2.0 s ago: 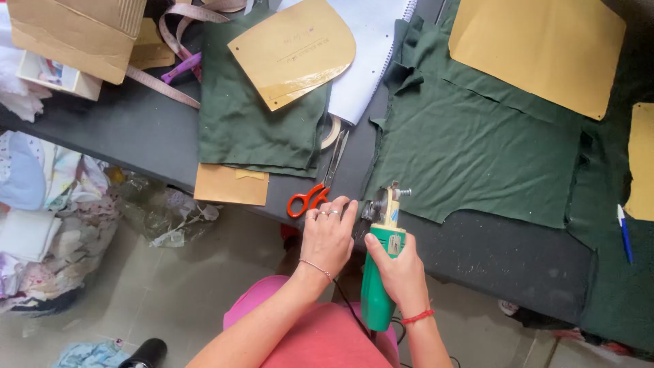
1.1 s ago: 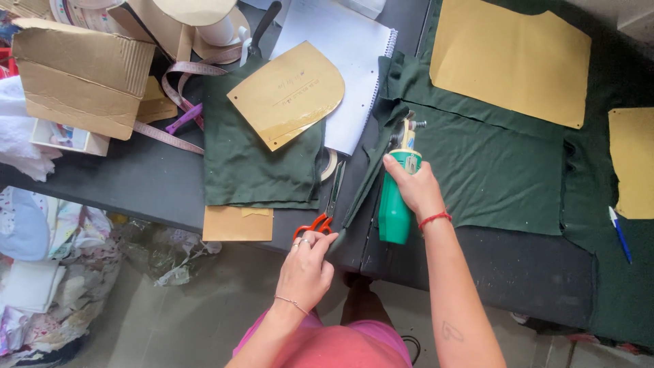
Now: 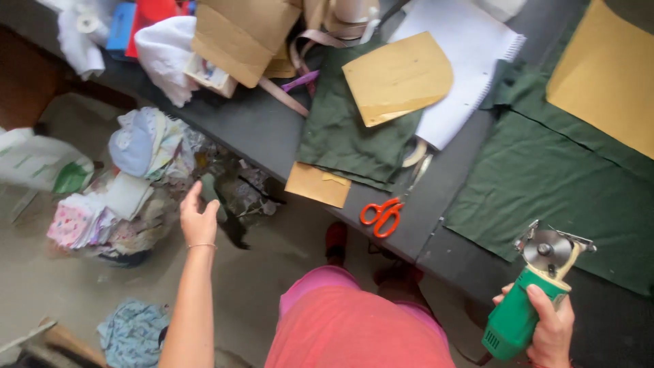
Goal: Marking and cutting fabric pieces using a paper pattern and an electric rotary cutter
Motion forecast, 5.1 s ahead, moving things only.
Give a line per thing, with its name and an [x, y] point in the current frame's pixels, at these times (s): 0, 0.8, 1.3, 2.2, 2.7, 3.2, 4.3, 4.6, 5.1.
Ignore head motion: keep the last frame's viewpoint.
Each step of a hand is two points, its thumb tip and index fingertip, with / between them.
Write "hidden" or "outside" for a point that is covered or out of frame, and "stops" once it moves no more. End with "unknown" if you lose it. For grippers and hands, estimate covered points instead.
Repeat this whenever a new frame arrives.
green electric rotary cutter: [531, 293] outside outside outside stops
narrow green fabric scrap: [223, 213] [353, 249] [353, 249] hidden hidden hidden hidden hidden hidden
cut green fabric panel: [557, 194] [593, 205] [576, 162] [401, 105] stops
large dark green fabric sheet: [593, 138] [593, 138] [593, 138] [593, 138] outside outside outside stops
wide tan paper pattern: [613, 82] [613, 82] [613, 82] [613, 82] [613, 82] [613, 82] [565, 168] [542, 160] [370, 27]
left hand: [217, 205]/[199, 187] [506, 181]/[484, 179] [553, 136]/[575, 117] [523, 105]/[517, 78] [511, 94]/[506, 70] [530, 89]/[513, 85] [546, 172]/[515, 158] [522, 144]/[513, 141] [400, 129]/[390, 124]
right hand: [530, 286]/[525, 282] outside unknown

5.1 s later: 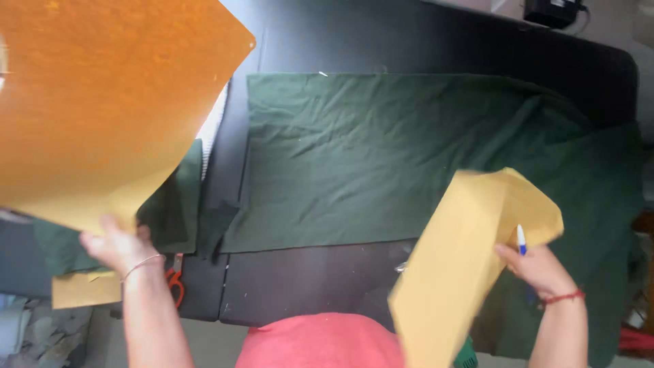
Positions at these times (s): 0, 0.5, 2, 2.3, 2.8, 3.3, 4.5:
large dark green fabric sheet: [429, 158] [429, 158] [483, 199] [470, 201] [485, 204] [477, 196] [487, 164]
wide tan paper pattern: [102, 102] [139, 118] stops
narrower tan paper pattern: [465, 256] [407, 171] [360, 174] [360, 174] [360, 174] [360, 174] [376, 164]
blue pen with white cap: [523, 250] [473, 156] [537, 313] [586, 355] outside [564, 290] [491, 200]
left hand: [108, 222]/[99, 219] [229, 221]/[232, 207] [276, 228]/[274, 229] [400, 192]/[399, 192] [474, 126]/[481, 109] [518, 93]/[520, 80] [317, 223]/[299, 195]
right hand: [495, 247]/[493, 237] [457, 163]/[464, 156] [516, 307]/[539, 306] [566, 330]/[571, 354] outside [550, 279]/[570, 286] [466, 195]/[473, 193]

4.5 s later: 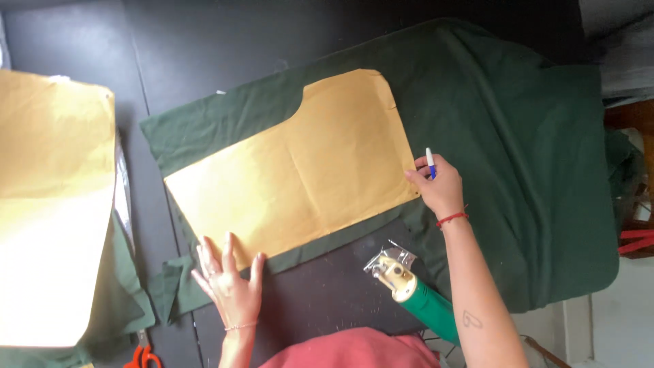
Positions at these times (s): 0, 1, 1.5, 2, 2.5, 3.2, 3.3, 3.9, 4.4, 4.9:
narrower tan paper pattern: [301, 172] [297, 188] [297, 187] [294, 180] stops
blue pen with white cap: [432, 171] [436, 192] [438, 186] [435, 185] [445, 102] [406, 143] [410, 166] [448, 169] [338, 68] [414, 48]
left hand: [257, 257]/[226, 237] [202, 280]/[191, 288] [210, 277]/[201, 281] [337, 196]/[340, 183] [395, 154]/[383, 88] [381, 128]/[379, 82] [375, 139]/[380, 81] [373, 140]/[358, 97] [350, 158]/[328, 97] [350, 157]/[324, 103]
right hand: [407, 171]/[415, 167] [407, 180]/[415, 172] [409, 174]/[422, 166] [406, 176]/[419, 170] [445, 91]/[431, 92] [399, 140]/[398, 129] [402, 164]/[401, 157] [430, 161]/[431, 140] [318, 77]/[314, 72] [387, 58]/[387, 50]

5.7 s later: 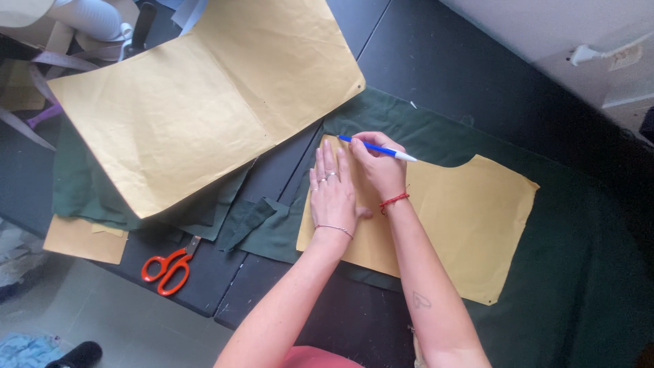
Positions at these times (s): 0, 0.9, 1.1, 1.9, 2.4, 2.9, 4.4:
blue pen with white cap: [377, 148] [527, 162] [526, 164] [344, 163] [377, 124] [355, 135] [510, 295]
left hand: [369, 217]/[341, 150] [371, 215]/[341, 152] [359, 230]/[349, 193] [349, 292]/[337, 251] [337, 275]/[334, 249] [326, 268]/[330, 250] [305, 248]/[324, 245]
right hand: [354, 143]/[356, 137] [494, 156]/[495, 153] [493, 155]/[495, 152] [314, 187]/[313, 181] [336, 132]/[339, 126] [327, 155]/[325, 152] [484, 301]/[480, 295]

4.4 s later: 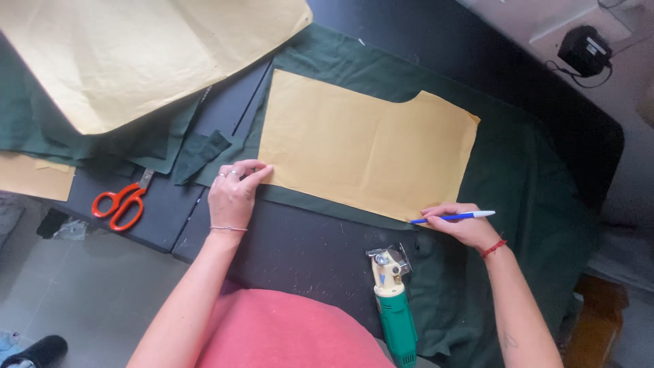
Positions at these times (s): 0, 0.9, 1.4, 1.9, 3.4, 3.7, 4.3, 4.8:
green electric rotary cutter: [393, 306] [393, 306] [387, 322] [382, 275] [451, 291] [465, 278] [485, 221] [499, 166]
wide tan paper pattern: [143, 41] [143, 41] outside [234, 5] stops
narrower tan paper pattern: [366, 151] [359, 132] [197, 74] [110, 106] stops
blue pen with white cap: [453, 217] [499, 277] stops
left hand: [254, 173]/[273, 169] [253, 122]/[250, 131] [114, 87]/[81, 84] [326, 209]/[337, 200] [343, 217]/[362, 209] [350, 218]/[367, 212] [350, 217]/[369, 209] [349, 210]/[368, 205]
right hand: [428, 220]/[425, 216] [412, 311]/[430, 302] [381, 334]/[385, 320] [381, 253]/[394, 270] [449, 285]/[454, 280] [464, 271]/[469, 271] [481, 212]/[485, 214] [497, 154]/[499, 160]

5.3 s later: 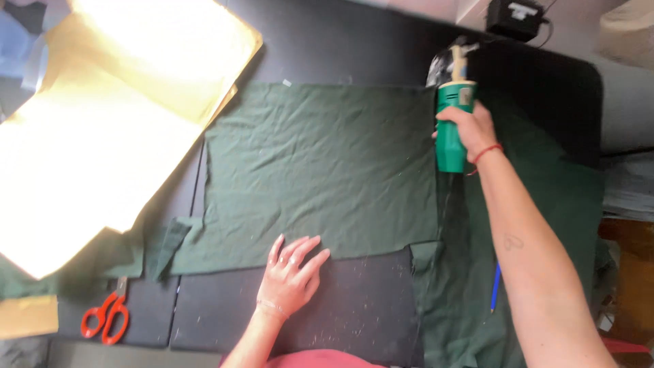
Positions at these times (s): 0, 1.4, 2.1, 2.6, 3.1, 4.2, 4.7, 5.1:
green electric rotary cutter: [454, 110] [454, 245] [404, 242] [352, 245] [299, 249] [217, 332] [195, 302] [190, 247]
left hand: [309, 266]/[326, 255] [289, 291]/[296, 271] [288, 291]/[291, 272] [285, 292]/[285, 274] [279, 296]/[279, 278] [134, 205]/[128, 203] [190, 268]/[169, 227] [191, 267]/[172, 237]
right hand: [439, 120]/[446, 115] [471, 267]/[459, 246] [416, 271]/[403, 239] [362, 273]/[351, 239] [308, 279]/[305, 245] [196, 337]/[221, 321] [160, 300]/[207, 288] [154, 244]/[202, 235]

